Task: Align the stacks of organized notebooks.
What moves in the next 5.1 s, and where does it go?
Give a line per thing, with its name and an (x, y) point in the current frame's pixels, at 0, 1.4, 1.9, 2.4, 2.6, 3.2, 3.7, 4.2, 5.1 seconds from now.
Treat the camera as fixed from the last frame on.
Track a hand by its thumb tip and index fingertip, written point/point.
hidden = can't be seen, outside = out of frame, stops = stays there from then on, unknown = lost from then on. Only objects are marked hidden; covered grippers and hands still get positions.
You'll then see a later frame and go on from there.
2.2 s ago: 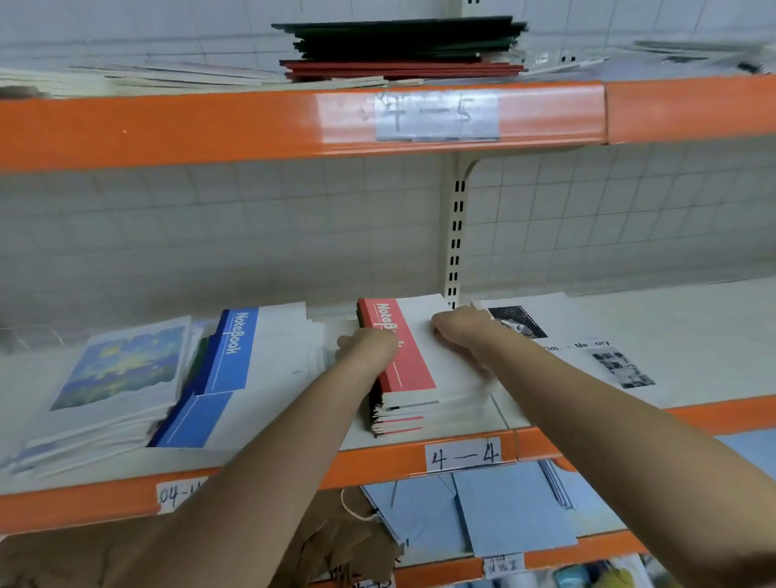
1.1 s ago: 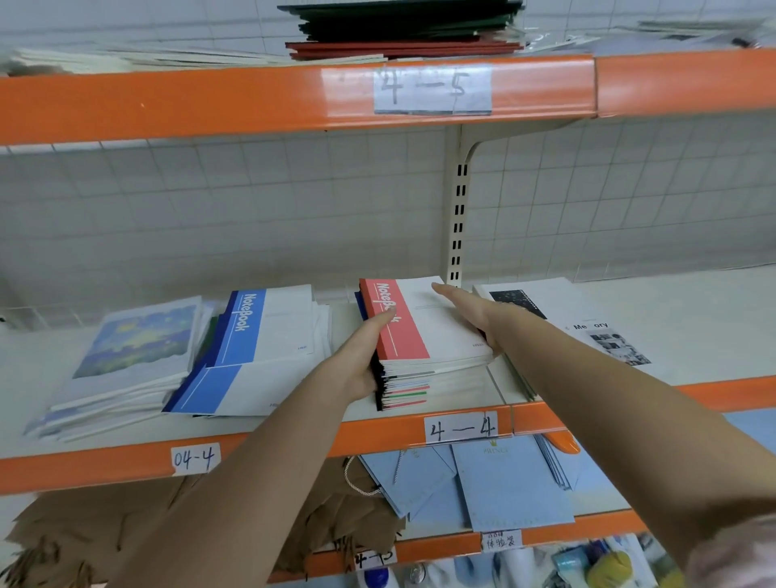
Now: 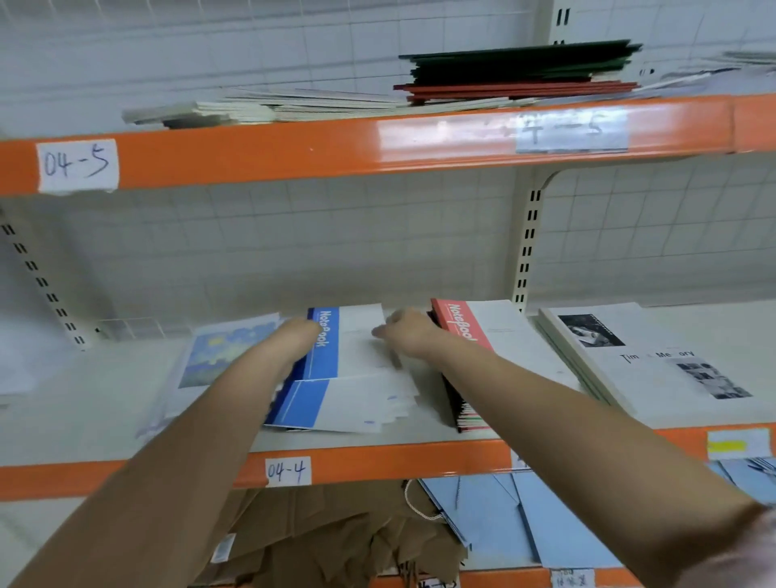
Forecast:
bunch of blue and white notebooks: (348, 344) (351, 328) (342, 292) (337, 295) (345, 313) (344, 316) (345, 315) (353, 316) (467, 285)
left hand: (316, 332)/(318, 339) (333, 324)/(328, 338) (331, 261)/(318, 263) (319, 271)/(309, 280) (315, 256)/(312, 268) (310, 249)/(314, 264) (302, 245)/(305, 267) (331, 309)/(331, 318) (437, 274)/(437, 283)
right hand: (378, 331)/(388, 346) (373, 338)/(394, 319) (362, 294)/(377, 264) (363, 283)/(379, 283) (363, 279)/(380, 279) (382, 233)/(381, 270) (385, 241)/(374, 258) (393, 261)/(390, 275) (508, 269)/(505, 288)

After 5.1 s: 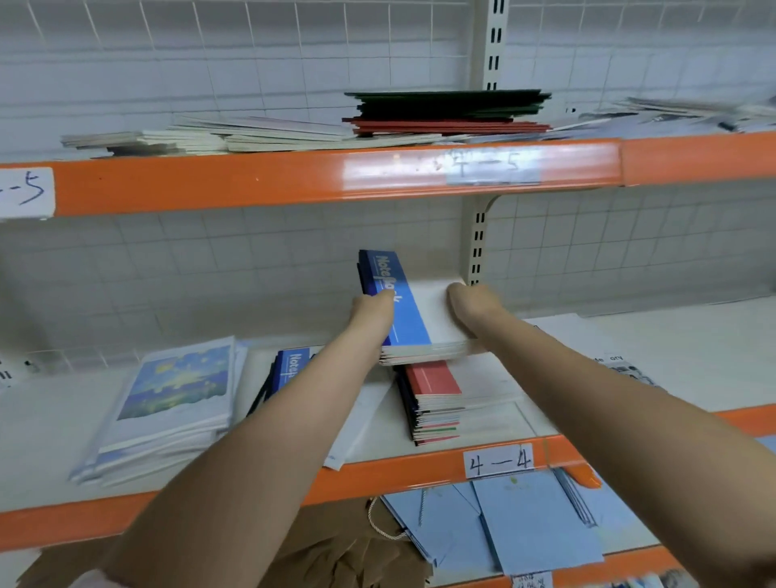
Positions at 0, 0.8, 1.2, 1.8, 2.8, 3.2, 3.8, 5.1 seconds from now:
bunch of blue and white notebooks: (418, 303) (456, 340) (455, 340) (453, 351) stops
bunch of blue and white notebooks: (301, 376) (301, 376) (301, 376) (301, 376) (296, 401) (301, 386) (283, 357) (304, 356)
left hand: (390, 293)/(391, 302) (432, 314)/(437, 336) (431, 314)/(439, 339) (305, 327)/(317, 342) (289, 373)/(286, 381) (305, 343)/(295, 357) (286, 322)/(269, 320) (293, 359)/(289, 364)
right hand: (456, 287)/(455, 305) (467, 329)/(481, 349) (464, 330)/(479, 349) (390, 302)/(400, 302) (330, 382)/(351, 389) (320, 366)/(347, 358) (332, 339)/(344, 328) (322, 355)/(342, 352)

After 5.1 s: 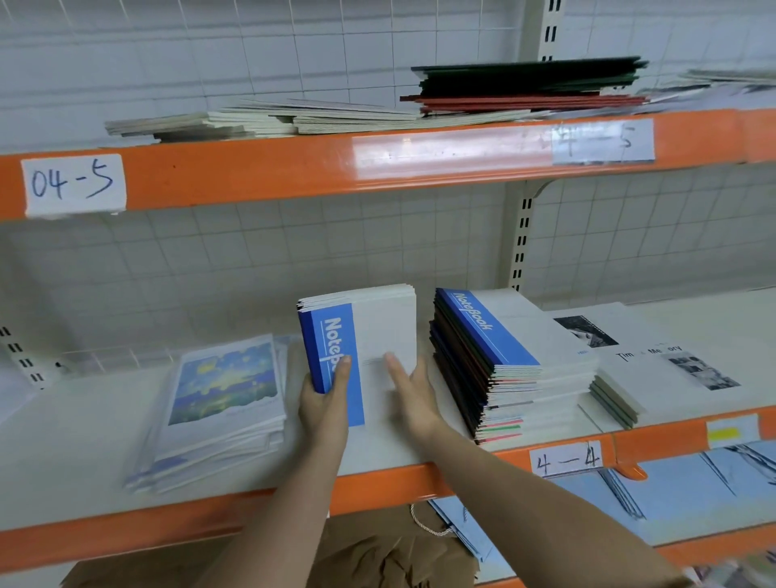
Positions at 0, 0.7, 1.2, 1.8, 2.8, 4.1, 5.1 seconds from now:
bunch of blue and white notebooks: (509, 336) (509, 336) (509, 336) (536, 379) (523, 381) stops
bunch of blue and white notebooks: (364, 355) (443, 273) (523, 315) (530, 315) (523, 317) stops
stack of notebooks with sky painting cover: (221, 395) (221, 395) (221, 395) (221, 395) (221, 395) (231, 400) (304, 378)
left hand: (343, 357)/(338, 362) (416, 267)/(418, 276) (482, 297)/(493, 306) (511, 306)/(506, 327) (393, 299)/(381, 313) (201, 371)/(196, 398) (241, 321)/(260, 325)
right hand: (379, 352)/(393, 348) (480, 254)/(485, 268) (553, 303)/(545, 314) (534, 300)/(537, 331) (492, 266)/(501, 268) (246, 374)/(249, 395) (361, 291)/(334, 307)

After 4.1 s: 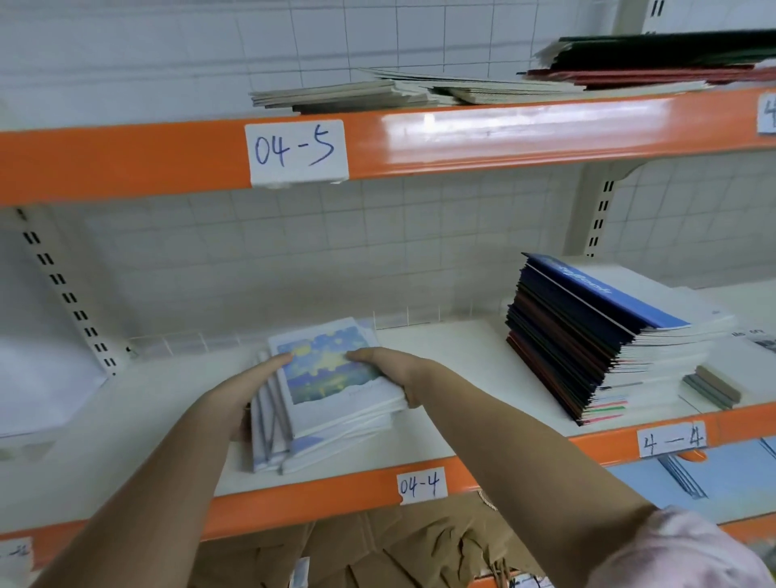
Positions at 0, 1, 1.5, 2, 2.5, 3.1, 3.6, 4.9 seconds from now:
stack of notebooks with sky painting cover: (330, 382) (428, 358) (428, 359) (431, 359) (438, 354) (444, 353) (465, 360) (478, 363)
left hand: (301, 353)/(282, 382) (368, 301)/(359, 307) (372, 290)/(361, 291) (373, 304)/(359, 302) (404, 339)/(381, 329) (417, 344)/(384, 335) (435, 346)/(431, 359) (479, 272)/(444, 283)
right hand: (343, 356)/(341, 378) (474, 272)/(433, 289) (456, 268)/(424, 283) (472, 267)/(423, 291) (489, 288)/(431, 309) (486, 294)/(427, 318) (461, 334)/(461, 355) (501, 250)/(504, 246)

